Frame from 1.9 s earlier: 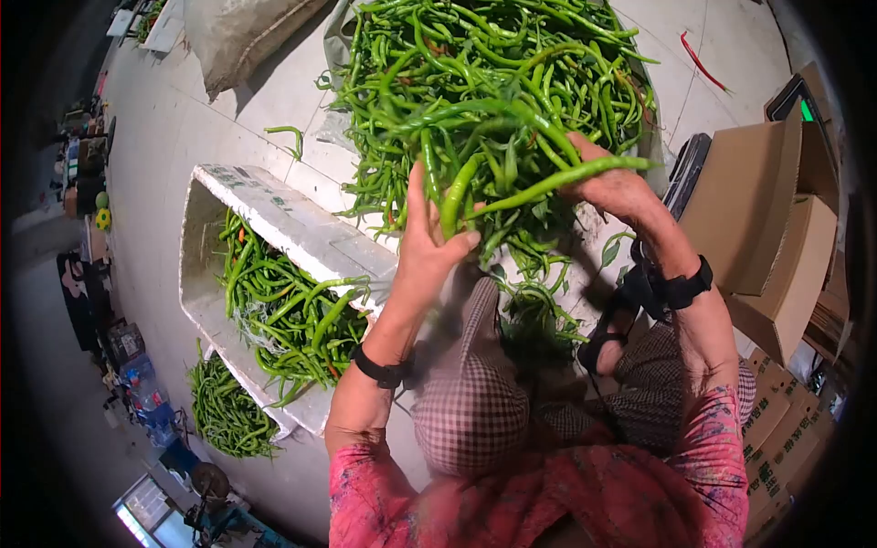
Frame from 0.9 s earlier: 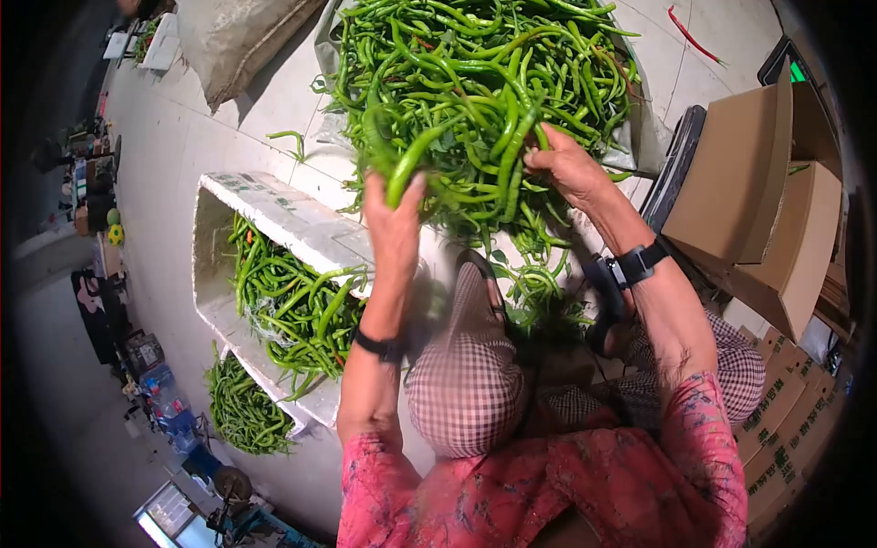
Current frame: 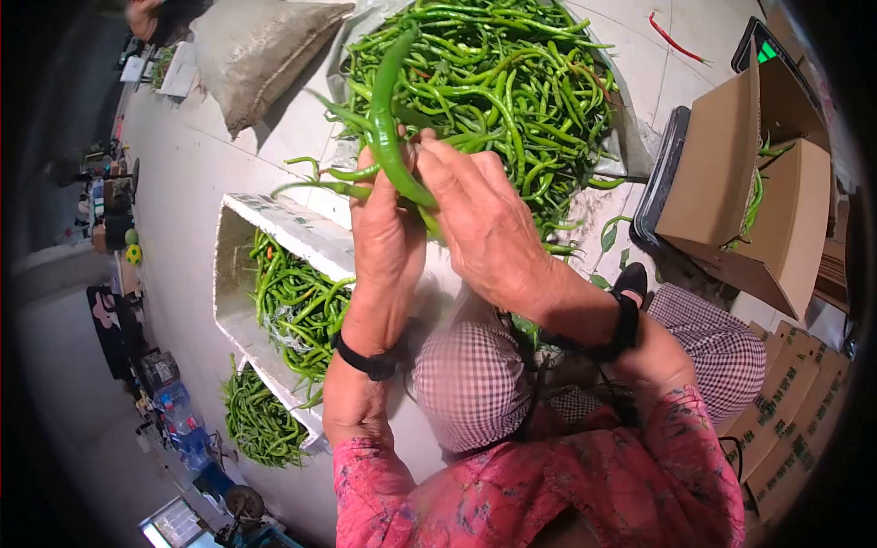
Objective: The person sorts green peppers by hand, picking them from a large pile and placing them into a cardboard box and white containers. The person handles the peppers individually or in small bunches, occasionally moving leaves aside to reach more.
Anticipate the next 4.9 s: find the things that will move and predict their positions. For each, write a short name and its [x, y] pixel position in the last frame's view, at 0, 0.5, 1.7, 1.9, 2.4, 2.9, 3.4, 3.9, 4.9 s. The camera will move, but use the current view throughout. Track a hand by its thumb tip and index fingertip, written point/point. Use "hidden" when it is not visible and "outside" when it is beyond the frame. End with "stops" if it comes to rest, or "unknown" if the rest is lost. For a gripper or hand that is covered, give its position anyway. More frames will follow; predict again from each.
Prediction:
bunch of green peppers: [391, 171] [325, 224] [534, 351] [543, 388] [539, 401] [550, 376] [561, 346] [551, 408] [545, 392]
long curved green pepper: [384, 121] [319, 123] [561, 236] [588, 298] [590, 311] [601, 282] [652, 300] [718, 331] [737, 370]
left hand: [392, 157]/[405, 133] [321, 184]/[324, 119] [517, 333]/[502, 221] [535, 378]/[538, 265] [520, 378]/[549, 297] [542, 367]/[553, 264] [597, 373]/[595, 291] [556, 417]/[552, 308] [556, 392]/[554, 271]
right hand: [446, 207]/[432, 152] [468, 254]/[402, 185] [770, 327]/[758, 282] [692, 372]/[676, 305] [658, 289]/[637, 266] [710, 231]/[692, 218] [716, 248]/[692, 229] [739, 276]/[703, 251] [728, 382]/[717, 368]

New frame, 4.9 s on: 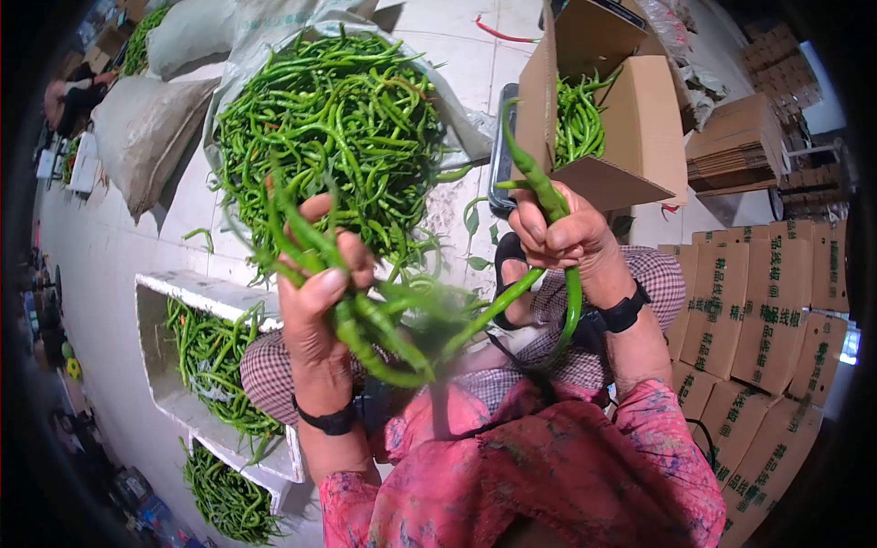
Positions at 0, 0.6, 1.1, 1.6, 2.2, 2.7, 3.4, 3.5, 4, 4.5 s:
bunch of green peppers: [349, 295] [386, 263] [383, 269] [382, 274] [368, 295] [338, 284] [374, 269] [376, 265] [374, 265] [385, 260]
long curved green pepper: [562, 226] [472, 258] [594, 164] hidden hidden hidden hidden hidden hidden hidden
hooked green pepper: hidden hidden [459, 210] [451, 190] [227, 399] hidden hidden hidden hidden hidden
left hand: [340, 278]/[328, 201] [411, 241]/[384, 205] [386, 237]/[360, 200] [361, 223]/[353, 196] [332, 239]/[316, 216] [307, 242]/[305, 228] [367, 231]/[358, 212] [368, 230]/[360, 213] [376, 228]/[369, 220] [369, 225]/[384, 200]
right hand: [554, 237]/[542, 236] [451, 287]/[441, 264] [586, 144]/[563, 113] [467, 263]/[451, 245] [143, 323]/[155, 313] [352, 300]/[358, 241] [404, 264]/[390, 247] [406, 269]/[398, 249] [451, 242]/[448, 221] [446, 231]/[441, 230]

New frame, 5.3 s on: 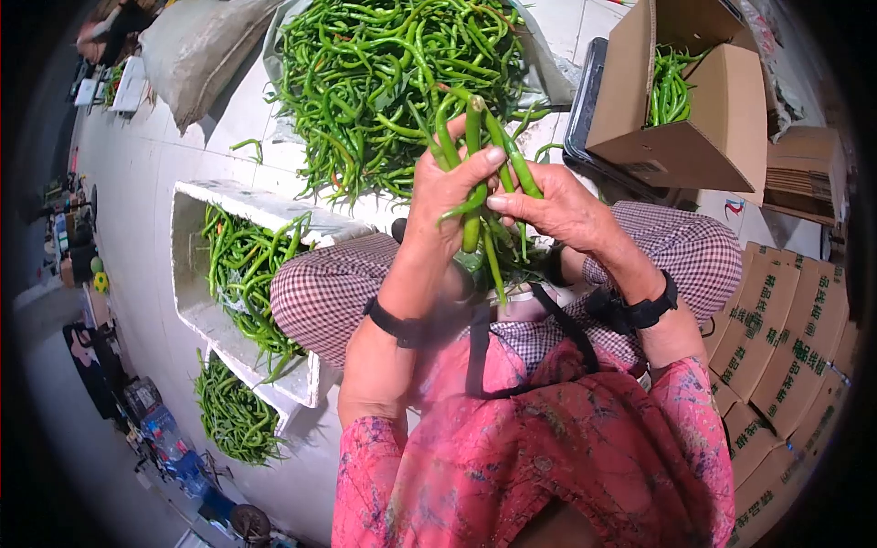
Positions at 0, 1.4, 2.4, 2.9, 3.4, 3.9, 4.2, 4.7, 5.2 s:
bunch of green peppers: [476, 178] [224, 383] [215, 367] [219, 365] [225, 356] [237, 364] [245, 360] [236, 332] [203, 307]
pair of short green peppers: hidden hidden [227, 399] [239, 401] [232, 390] [212, 381] [182, 387] hidden hidden
left hand: [494, 150]/[482, 121] [175, 362]/[178, 353] [188, 395]/[186, 377] [231, 404]/[219, 375] [229, 402]/[219, 371] [204, 395]/[203, 381] [170, 400]/[170, 384] [254, 364]/[239, 348] [287, 301]/[271, 277]
right hand: [495, 200]/[489, 192] [231, 413]/[227, 373] [221, 377]/[216, 374] [220, 369]/[214, 369] [223, 359]/[221, 354] [241, 393]/[242, 371] [245, 378]/[251, 377] [232, 354]/[240, 342] [196, 311]/[204, 304]

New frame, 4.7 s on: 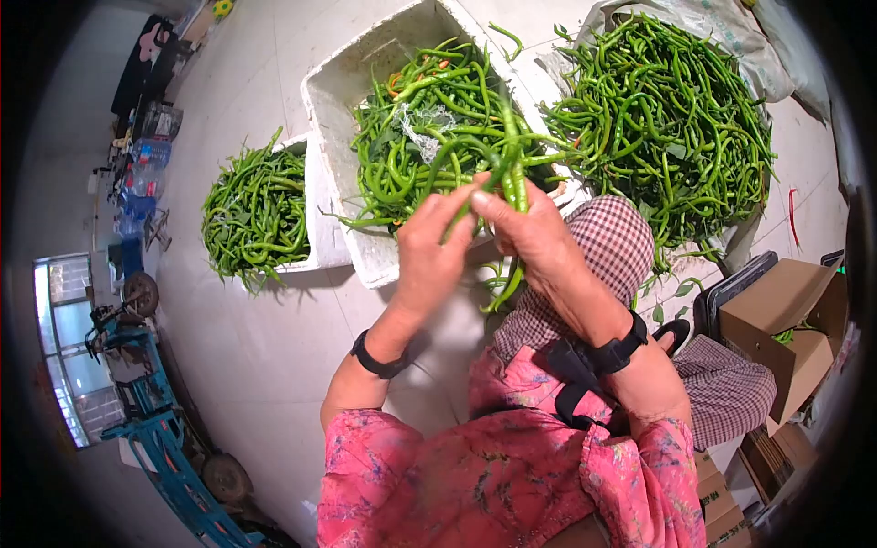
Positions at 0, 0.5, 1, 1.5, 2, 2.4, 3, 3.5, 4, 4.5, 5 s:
bunch of green peppers: [513, 178] [618, 148] [696, 152] [717, 217] [732, 274] [820, 345] hidden hidden hidden hidden hidden
bunch of green peppers: hidden hidden hidden hidden hidden hidden [622, 126] [621, 116] [643, 112] [749, 109] [793, 178]
green pepper with withered tip: hidden hidden hidden hidden hidden hidden hidden hidden hidden [717, 136] [766, 239]
left hand: [475, 221]/[473, 189] [487, 189]/[501, 159] [413, 96]/[423, 84] [401, 111]/[404, 83] [622, 195]/[622, 173] [657, 170]/[656, 163] [630, 154]/[603, 124] [619, 139]/[600, 107] [643, 133]/[634, 119] [748, 126]/[738, 103] [792, 203]/[786, 180]
right hand: [485, 190]/[484, 187] [603, 139]/[594, 139] [713, 136]/[691, 122] [734, 206]/[716, 184] [751, 256]/[737, 227] [831, 335]/[828, 307] [707, 268]/[698, 259] [672, 187]/[663, 183] [678, 224]/[669, 222] [706, 253]/[698, 244] [780, 254]/[773, 249]

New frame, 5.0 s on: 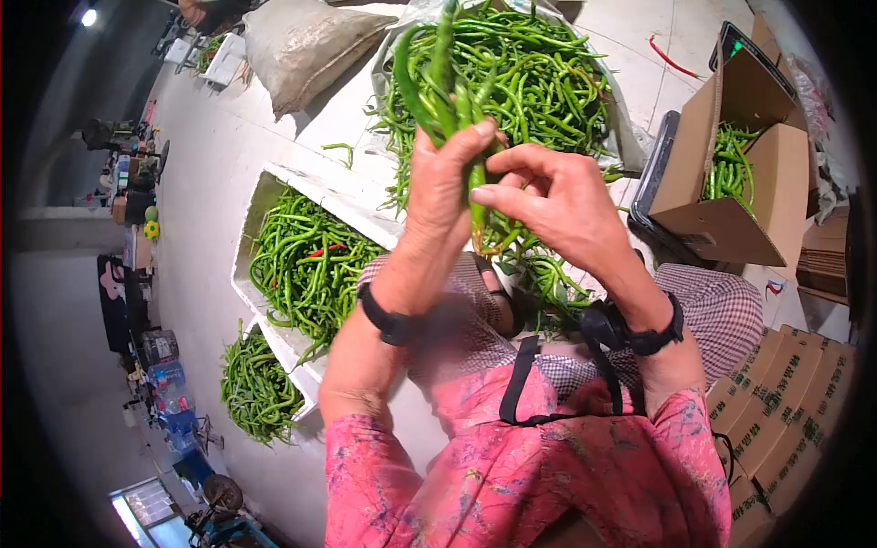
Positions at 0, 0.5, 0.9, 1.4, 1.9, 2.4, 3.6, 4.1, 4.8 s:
bunch of green peppers: [449, 110] [483, 203] [478, 230] [504, 229] [514, 231] [520, 224] hidden [517, 222] [544, 228]
green pepper with withered tip: [477, 192] [556, 226] hidden hidden hidden hidden hidden hidden hidden
curly green peppers: hidden hidden hidden [544, 208] [580, 201] [591, 201] [402, 213] [586, 200] hidden
left hand: [481, 125]/[473, 107] [485, 186]/[484, 168] [474, 214]/[492, 191] [482, 219]/[527, 178] [498, 206]/[531, 174] [518, 205]/[520, 183] [473, 227]/[487, 217] [518, 198]/[522, 192] [532, 202]/[542, 189]
right hand: [492, 192]/[505, 184] [558, 239]/[560, 239] [482, 122]/[469, 96] [542, 237]/[522, 226] [581, 207]/[565, 195] [594, 204]/[579, 193] [411, 210]/[392, 240] [596, 186]/[571, 179] [631, 215]/[621, 212]

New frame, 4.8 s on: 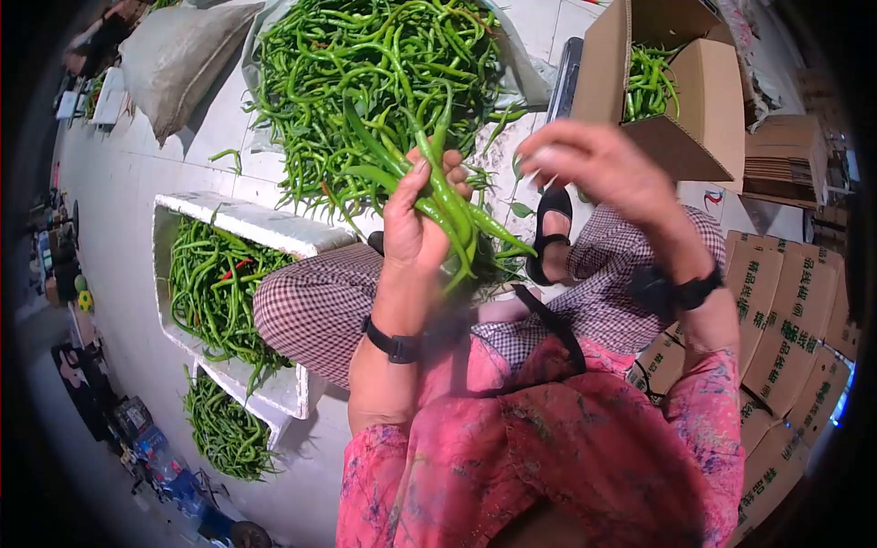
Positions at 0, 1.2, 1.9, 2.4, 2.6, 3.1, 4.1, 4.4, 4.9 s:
bunch of green peppers: [438, 192] [448, 185] [437, 186] [418, 184] [427, 185] [422, 190] [374, 182] [418, 133] [431, 205]
small bunch of green peppers: hidden [506, 181] [519, 179] [553, 183] [521, 198] [512, 199] [520, 181] [474, 155] [518, 164]
left hand: [418, 164]/[427, 147] [457, 172]/[467, 160] [428, 165]/[439, 153] [394, 160]/[405, 145] [411, 160]/[425, 145] [419, 166]/[431, 143] [403, 164]/[395, 136] [469, 190]/[433, 147] [424, 188]/[438, 159]
right hand: [544, 154]/[530, 153] [496, 175]/[482, 165] [515, 157]/[503, 149] [531, 159]/[528, 161] [492, 196]/[495, 188] [475, 209]/[473, 191] [487, 174]/[479, 173] [428, 193]/[437, 167] [513, 132]/[486, 137]

